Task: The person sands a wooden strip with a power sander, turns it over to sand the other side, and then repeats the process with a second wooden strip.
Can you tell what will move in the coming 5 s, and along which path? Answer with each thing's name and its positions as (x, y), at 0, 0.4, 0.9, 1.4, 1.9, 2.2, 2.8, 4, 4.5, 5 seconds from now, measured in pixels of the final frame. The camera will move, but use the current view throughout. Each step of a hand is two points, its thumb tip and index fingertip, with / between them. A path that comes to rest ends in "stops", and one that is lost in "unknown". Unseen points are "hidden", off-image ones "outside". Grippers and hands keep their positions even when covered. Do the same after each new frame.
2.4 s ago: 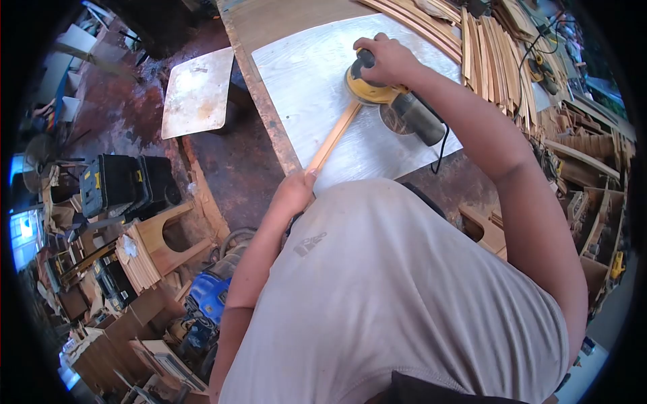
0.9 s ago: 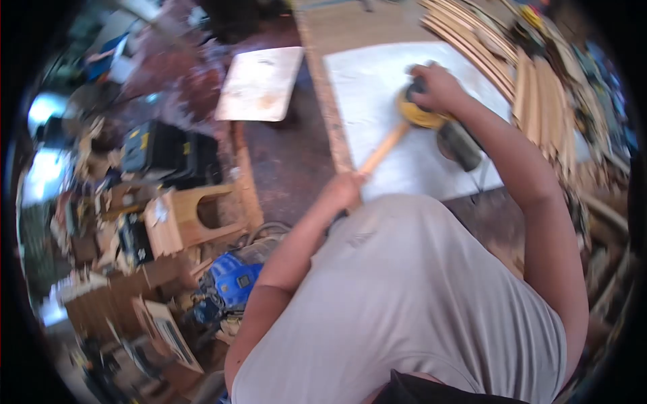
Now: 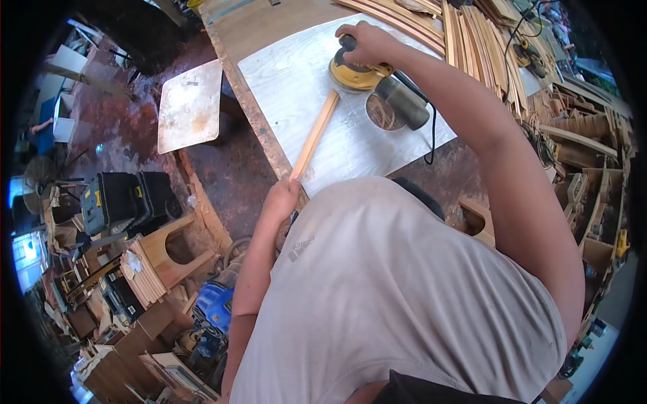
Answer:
yellow and black power sander: (362, 73) (353, 82) (352, 81) (351, 79) (351, 82) (351, 78) (353, 79) (323, 127) (392, 66) (402, 83)
curved wooden strip: (315, 134) (315, 135) (315, 135) (315, 135) (314, 136) (316, 135) (317, 134) (307, 155) (315, 123) (290, 79)
left hand: (297, 172)/(293, 186) (297, 172)/(292, 185) (296, 172)/(293, 184) (297, 173)/(293, 185) (297, 173)/(293, 185) (297, 172)/(294, 184) (298, 171)/(294, 184) (304, 160)/(299, 174) (297, 166)/(291, 172) (281, 141)/(276, 150)
right hand: (348, 54)/(339, 33) (337, 66)/(325, 44) (336, 64)/(323, 42) (336, 65)/(323, 43) (337, 67)/(324, 45) (337, 65)/(324, 43) (341, 64)/(325, 44) (312, 114)/(294, 92) (380, 47)/(382, 27) (395, 68)/(392, 39)

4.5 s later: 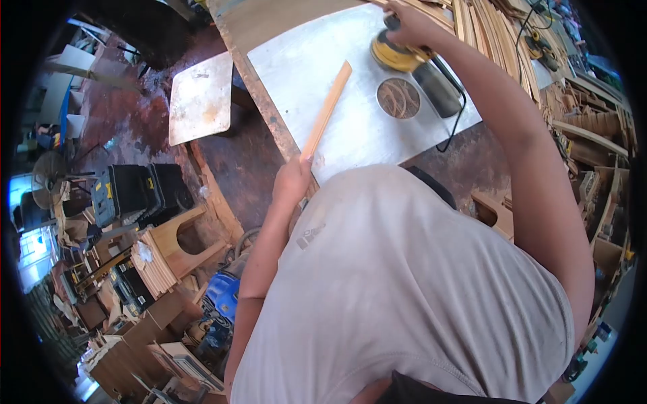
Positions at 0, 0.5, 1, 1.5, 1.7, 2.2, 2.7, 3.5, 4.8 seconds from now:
yellow and black power sander: (402, 54) (413, 71) (407, 69) (399, 67) (399, 63) (389, 58) (384, 61) (390, 60) (391, 56)
curved wooden strip: (326, 111) (298, 66) (291, 99) (307, 110) (304, 111) (293, 126) (308, 143) (321, 115) (318, 110)
left hand: (308, 154)/(302, 161) (290, 128)/(285, 137) (298, 119)/(296, 126) (303, 65)/(281, 69) (301, 54)/(280, 43) (224, 130)/(212, 134) (250, 179)/(244, 165) (301, 167)/(297, 174) (296, 158)/(292, 165)
right hand: (390, 35)/(391, 15) (405, 56)/(401, 27) (394, 52)/(395, 23) (388, 49)/(387, 23) (389, 44)/(388, 21) (376, 41)/(377, 21) (373, 41)/(379, 22) (375, 43)/(379, 20) (379, 44)/(380, 22)

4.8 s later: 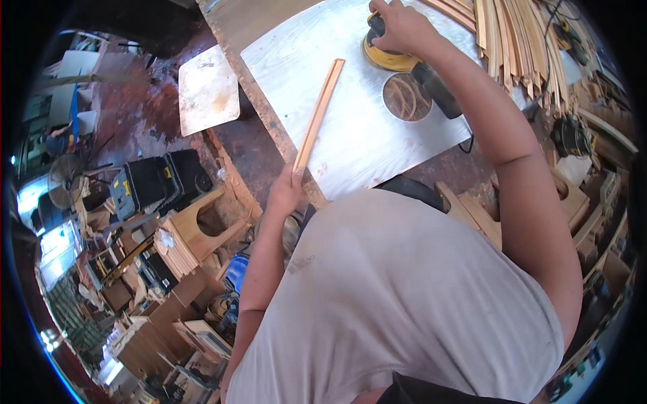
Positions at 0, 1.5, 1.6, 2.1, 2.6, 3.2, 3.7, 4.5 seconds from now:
yellow and black power sander: (395, 54) (335, 102) (331, 112) (325, 123) (325, 118) (369, 67) (323, 134) (333, 103)
curved wooden strip: (319, 113) (316, 136) (318, 138) (316, 143) (320, 140) (321, 134) (312, 151) (316, 138)
left hand: (298, 166)/(295, 172) (301, 171)/(300, 180) (304, 171)/(303, 181) (304, 169)/(304, 178) (305, 171)/(304, 180) (301, 179)/(299, 187) stops
right hand: (381, 40)/(381, 12) (318, 85)/(306, 62) (316, 95)/(303, 72) (310, 106)/(295, 86) (307, 107)/(290, 84) (346, 47)/(339, 22) (309, 120)/(292, 97) (311, 84)/(299, 60)

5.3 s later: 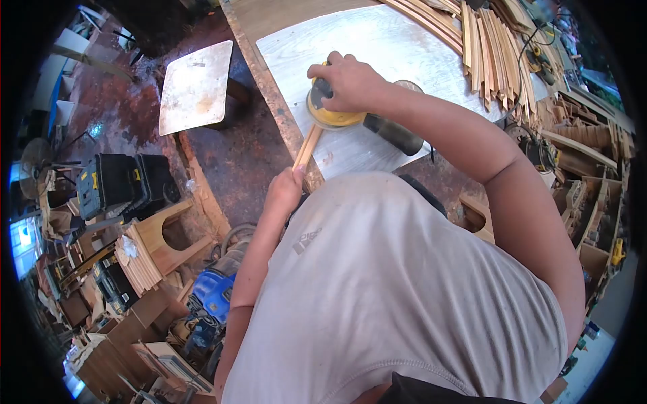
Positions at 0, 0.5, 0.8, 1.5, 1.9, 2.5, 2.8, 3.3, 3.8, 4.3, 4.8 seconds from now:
yellow and black power sander: (340, 110) (344, 95) (343, 99) (356, 85) (356, 84) (346, 101) (373, 62) (343, 97) (349, 95) (355, 83) (355, 86)
curved wooden strip: (312, 136) (320, 127) (324, 127) (325, 122) (325, 121) (323, 128) (322, 119) (319, 124) (322, 122) stops
right hand: (329, 92)/(316, 70) (331, 79)/(318, 57) (333, 83)/(319, 62) (342, 72)/(331, 50) (343, 71)/(333, 49) (338, 85)/(325, 64) (357, 45)/(351, 23) (334, 82)/(319, 59) (337, 79)/(323, 57) (341, 71)/(329, 50) (342, 71)/(331, 49)

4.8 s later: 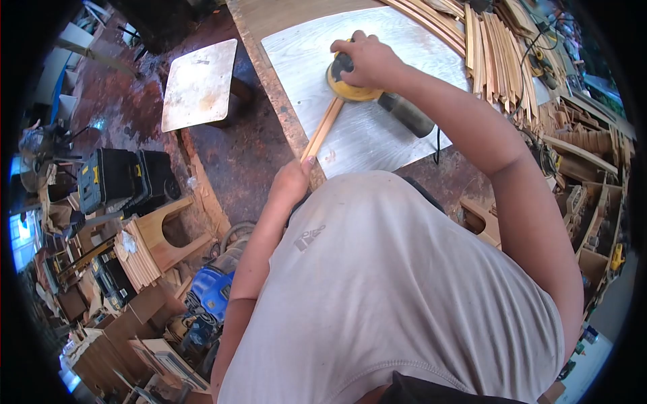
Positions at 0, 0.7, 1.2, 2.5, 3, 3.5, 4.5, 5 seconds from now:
yellow and black power sander: (359, 85) (387, 62) (367, 73) (360, 82) (364, 80) (372, 64) (356, 83) (363, 70)
right hand: (346, 70)/(336, 48) (374, 43)/(370, 20) (354, 54)/(344, 32) (350, 66)/(338, 44) (353, 64)/(340, 43) (358, 45)/(352, 24) (344, 64)/(333, 39) (351, 56)/(340, 35)

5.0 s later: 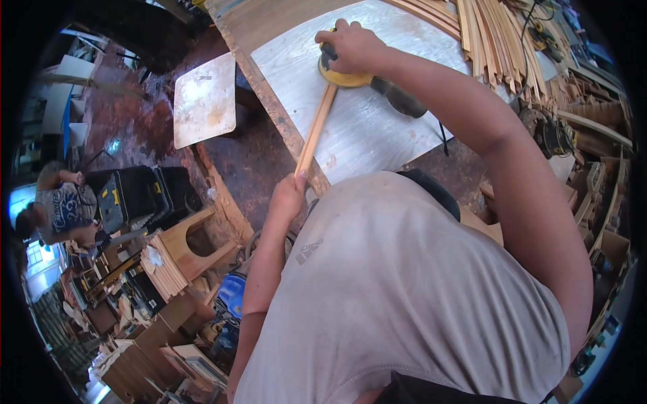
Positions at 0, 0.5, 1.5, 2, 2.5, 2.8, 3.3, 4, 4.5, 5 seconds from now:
yellow and black power sander: (350, 71) (349, 81) (351, 82) (359, 71) (355, 73) (358, 69) (356, 78) (348, 91) (347, 95) (351, 83)
right hand: (335, 59)/(320, 39) (336, 65)/(320, 45) (339, 61)/(324, 42) (347, 52)/(334, 31) (342, 60)/(326, 40) (344, 60)/(328, 38) (345, 62)/(327, 42) (337, 75)/(319, 53) (336, 79)/(317, 58) (339, 66)/(324, 44)

